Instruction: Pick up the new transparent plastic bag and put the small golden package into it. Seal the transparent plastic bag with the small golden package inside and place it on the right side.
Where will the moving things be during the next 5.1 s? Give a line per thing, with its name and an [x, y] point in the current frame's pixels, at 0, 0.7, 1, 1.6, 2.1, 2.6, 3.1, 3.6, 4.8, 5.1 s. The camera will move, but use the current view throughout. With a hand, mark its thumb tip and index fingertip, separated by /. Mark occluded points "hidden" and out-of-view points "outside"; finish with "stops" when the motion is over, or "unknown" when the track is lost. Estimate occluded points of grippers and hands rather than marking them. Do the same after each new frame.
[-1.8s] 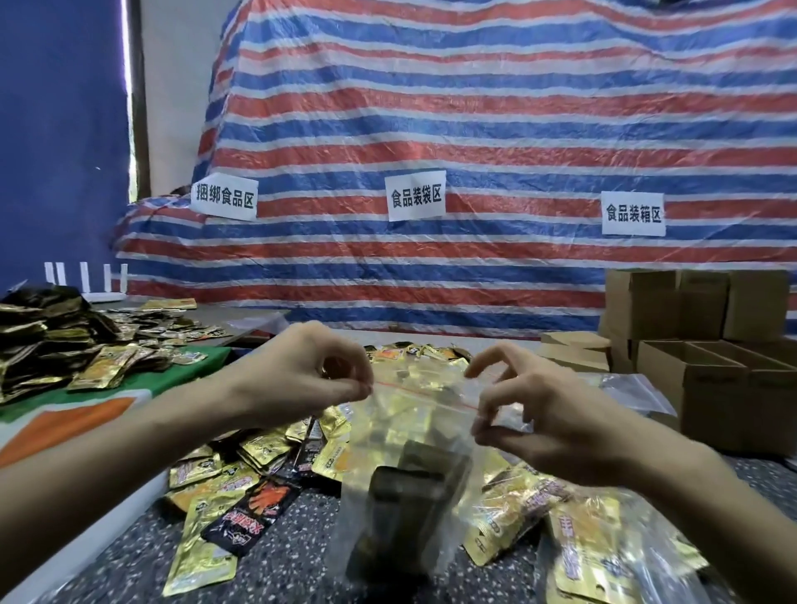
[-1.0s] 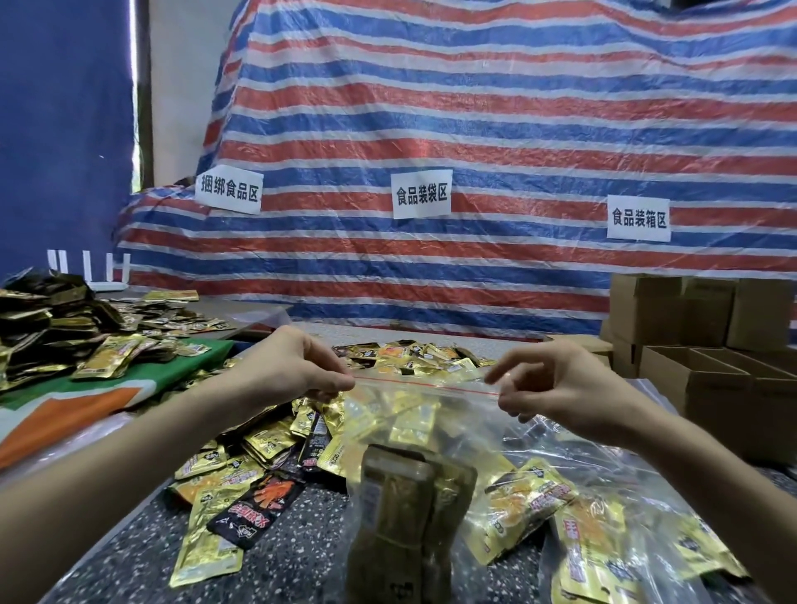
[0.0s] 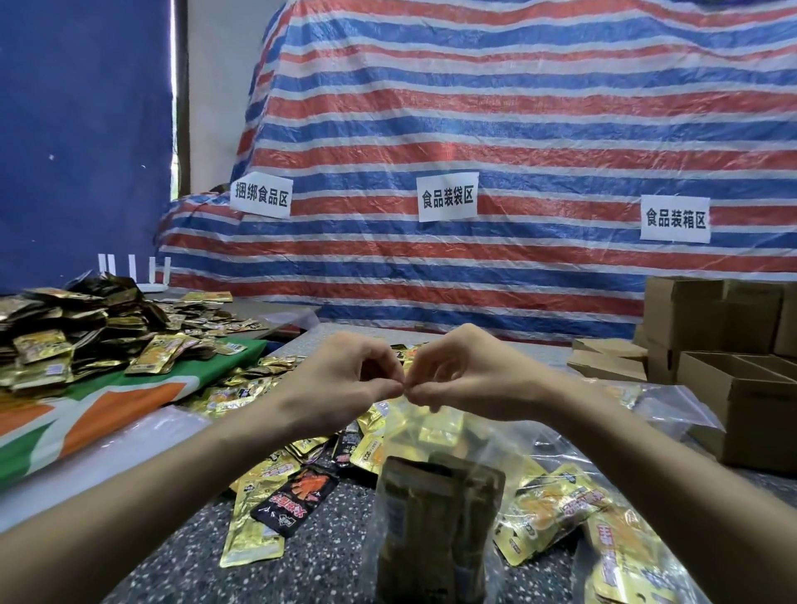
clear zip bag filled with gold packets: [438, 498] [447, 506] [454, 505] [457, 506] [466, 506] [511, 509] [576, 376] [581, 385] [602, 395] [602, 395]
left hand: [405, 386]/[405, 389] [418, 389]/[417, 409] [414, 388]/[420, 405] [404, 391]/[412, 409] [404, 388]/[411, 405] [466, 399]/[482, 410] [484, 467]/[481, 425] [466, 478]/[472, 462] [345, 454]/[345, 438] [178, 471]/[170, 478]
right hand: [408, 392]/[408, 396] [434, 396]/[441, 405] [476, 406]/[483, 415] [538, 424]/[546, 434] [576, 442]/[577, 453] [475, 553]/[468, 475] [567, 410]/[571, 387] [597, 402]/[594, 373] [455, 460]/[450, 443] [454, 460]/[449, 444]

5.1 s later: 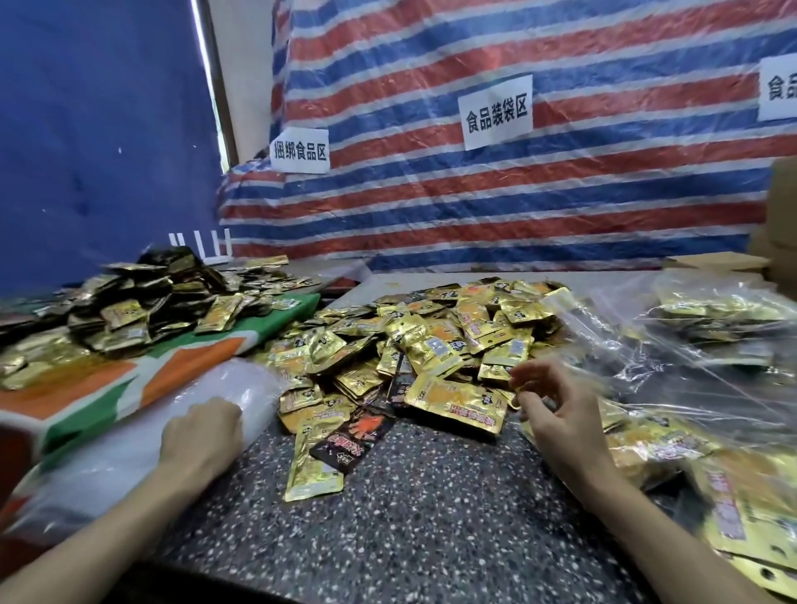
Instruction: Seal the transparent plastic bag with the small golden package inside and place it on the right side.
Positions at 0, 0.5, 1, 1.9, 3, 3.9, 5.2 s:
clear zip bag: [205, 396] [243, 330] [472, 372] [495, 478] [483, 438] [483, 427] [495, 412]
bundle of gold snack packets: [456, 402] [456, 402] [456, 402] [456, 402] [456, 402] [435, 351] [510, 436]
left hand: [240, 414]/[235, 421] [242, 332]/[239, 358] [489, 354]/[488, 357] [494, 404]/[503, 450] [420, 376]/[426, 369] [405, 345]/[406, 342] [481, 340]/[481, 343]
right hand: [517, 394]/[510, 375] [513, 394]/[510, 378] [541, 352]/[524, 375] [495, 441]/[520, 444] [571, 377]/[552, 385] [560, 387]/[550, 387] [550, 359]/[550, 355]

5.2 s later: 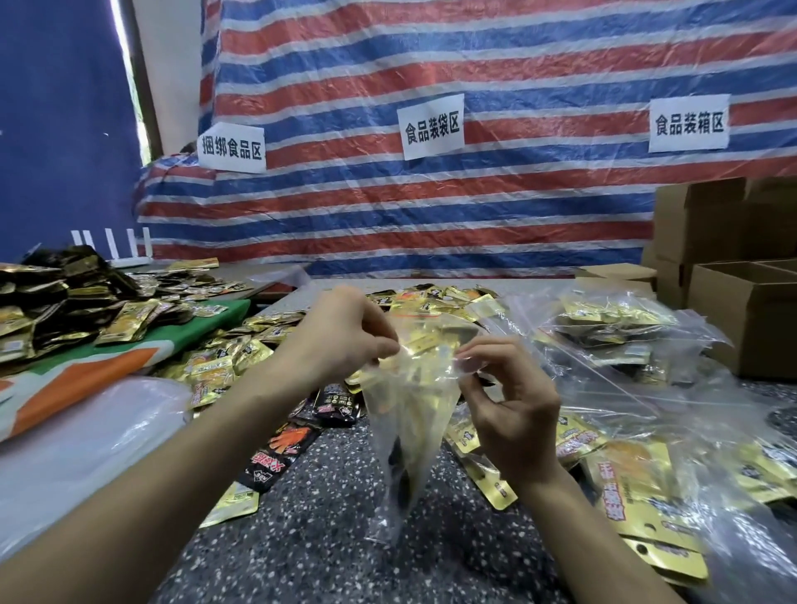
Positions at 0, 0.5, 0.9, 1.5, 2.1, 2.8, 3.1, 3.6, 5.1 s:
clear zip bag: [411, 417] [421, 390] [420, 396] [424, 402] [422, 420] [418, 428] [421, 436] [399, 400] [415, 440]
bundle of gold snack packets: [408, 442] [413, 430] [410, 442] [414, 437] [425, 443] [432, 444] [436, 454] [391, 460] [327, 537]
black snack packet bundle: [334, 405] [334, 405] [335, 396] [284, 346] [411, 244] [438, 420] [454, 430] [417, 420] [377, 518]
left hand: [400, 347]/[399, 350] [334, 387]/[309, 377] [346, 400]/[322, 404] [254, 340]/[241, 336] [364, 171]/[356, 137] [469, 319]/[448, 302] [476, 389]/[432, 380] [348, 342]/[341, 350] [340, 319]/[336, 327]
right hand: [461, 364]/[461, 361] [466, 365]/[469, 355] [456, 377]/[453, 365] [460, 374]/[459, 363] [456, 376]/[452, 367] [462, 352]/[458, 344] [461, 356]/[464, 346] [461, 360]/[466, 359] [479, 342]/[458, 335]

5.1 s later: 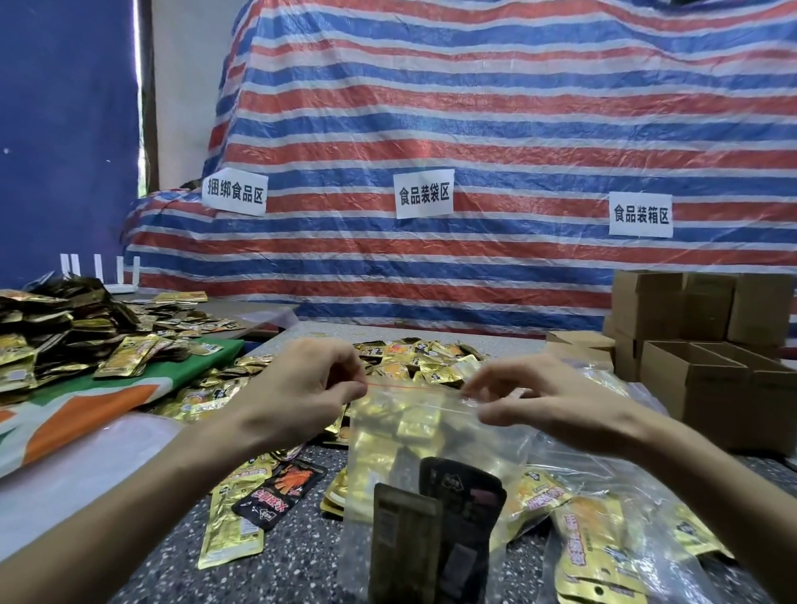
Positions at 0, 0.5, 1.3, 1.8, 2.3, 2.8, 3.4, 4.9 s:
clear zip bag: [426, 488] [425, 499] [421, 510] [420, 511] [414, 511] [424, 507] [430, 504] [549, 315]
bundle of gold snack packets: [406, 545] [401, 549] [396, 558] [396, 557] [404, 568] [406, 562] [407, 560] [561, 324]
left hand: [366, 381]/[365, 389] [378, 392]/[379, 396] [372, 403]/[373, 408] [380, 403]/[380, 415] [379, 398]/[376, 426] [367, 392]/[367, 418] [364, 391]/[364, 413] [469, 462]/[474, 435]
right hand: [480, 411]/[461, 402] [380, 397]/[383, 402] [373, 399]/[376, 407] [377, 404]/[379, 412] [389, 401]/[398, 410] [464, 409]/[472, 418] [521, 425]/[523, 429] [580, 321]/[584, 324]

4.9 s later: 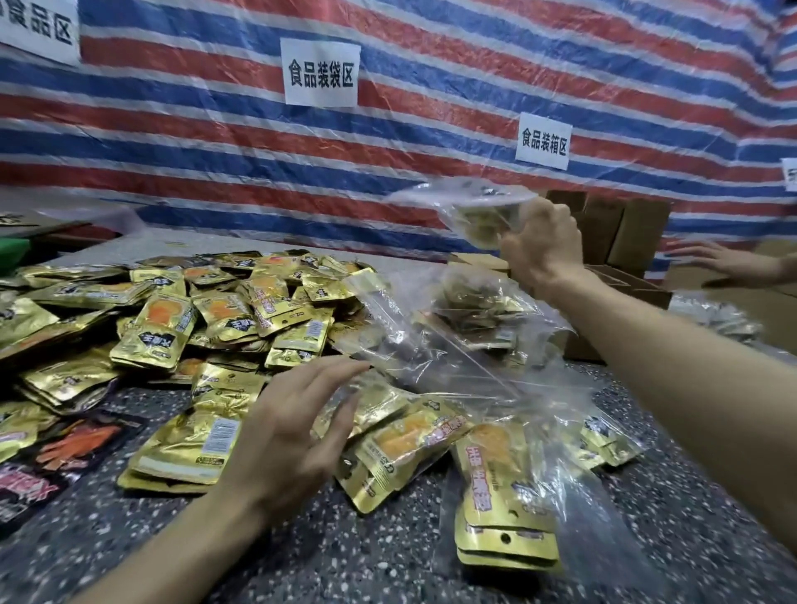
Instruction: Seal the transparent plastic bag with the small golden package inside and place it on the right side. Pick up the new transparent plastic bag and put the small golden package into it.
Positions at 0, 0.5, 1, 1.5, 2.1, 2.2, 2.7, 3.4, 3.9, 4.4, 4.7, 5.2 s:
clear zip bag: [471, 209] [462, 293] [486, 301] stops
bundle of gold snack packets: [483, 222] [466, 308] [488, 304] stops
clear zip bag: hidden hidden hidden hidden hidden hidden outside outside [255, 391] [242, 442] [241, 480] [241, 484]
left hand: [356, 399]/[366, 361] [355, 402]/[374, 382] [286, 375]/[297, 368] [270, 392]/[279, 386] outside outside outside outside [296, 462]/[284, 462] [273, 460]/[261, 489] [253, 420]/[248, 448] [210, 417]/[215, 464]
right hand: [504, 221]/[507, 226] [466, 274]/[481, 287] [302, 355]/[293, 352] [285, 383]/[279, 376] [304, 372]/[274, 361] [305, 371]/[277, 360] [312, 369]/[279, 362] [314, 366]/[280, 363] [284, 370]/[283, 373] [310, 376]/[308, 379] [249, 442]/[275, 427] [315, 406]/[315, 400]

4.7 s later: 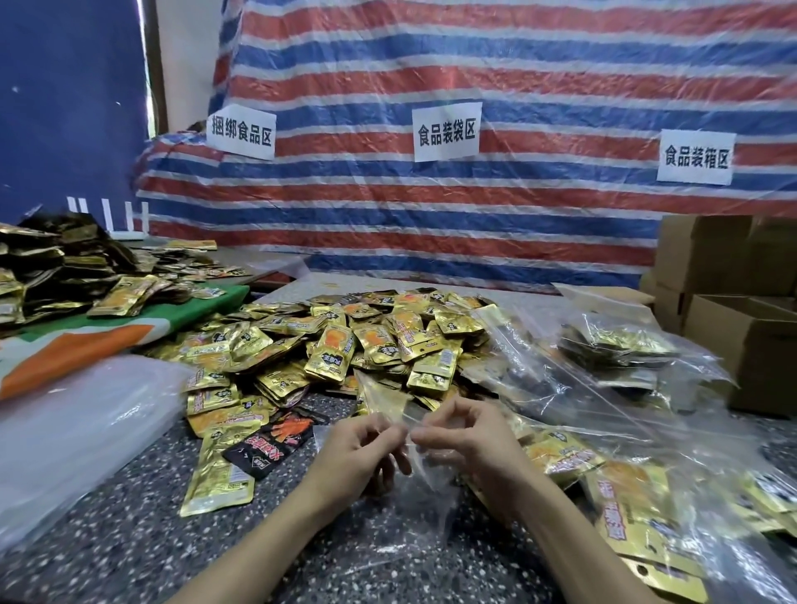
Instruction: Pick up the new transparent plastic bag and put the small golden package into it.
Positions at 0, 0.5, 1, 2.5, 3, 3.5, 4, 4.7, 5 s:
clear zip bag: [401, 471] [399, 475] [363, 461] [434, 420] [434, 423] [431, 424] [432, 422] [453, 410] [451, 446]
bundle of gold snack packets: [364, 431] [364, 431] [364, 431] [364, 431] [395, 428] [515, 312] [550, 335] [535, 358] [504, 399]
left hand: [409, 425]/[403, 448] [380, 418]/[381, 455] [338, 377]/[365, 391] [390, 424]/[378, 446] [394, 420]/[365, 412] [424, 309]/[412, 284] [460, 330]/[445, 284] [476, 348]/[473, 324] [413, 369]/[431, 337]
right hand: [408, 440]/[424, 433] [452, 423]/[455, 416] [409, 453]/[404, 453] [482, 394]/[479, 390] [467, 396]/[474, 381] [435, 394]/[461, 373] [430, 399]/[478, 352] [470, 392]/[483, 346] [479, 373]/[490, 340]

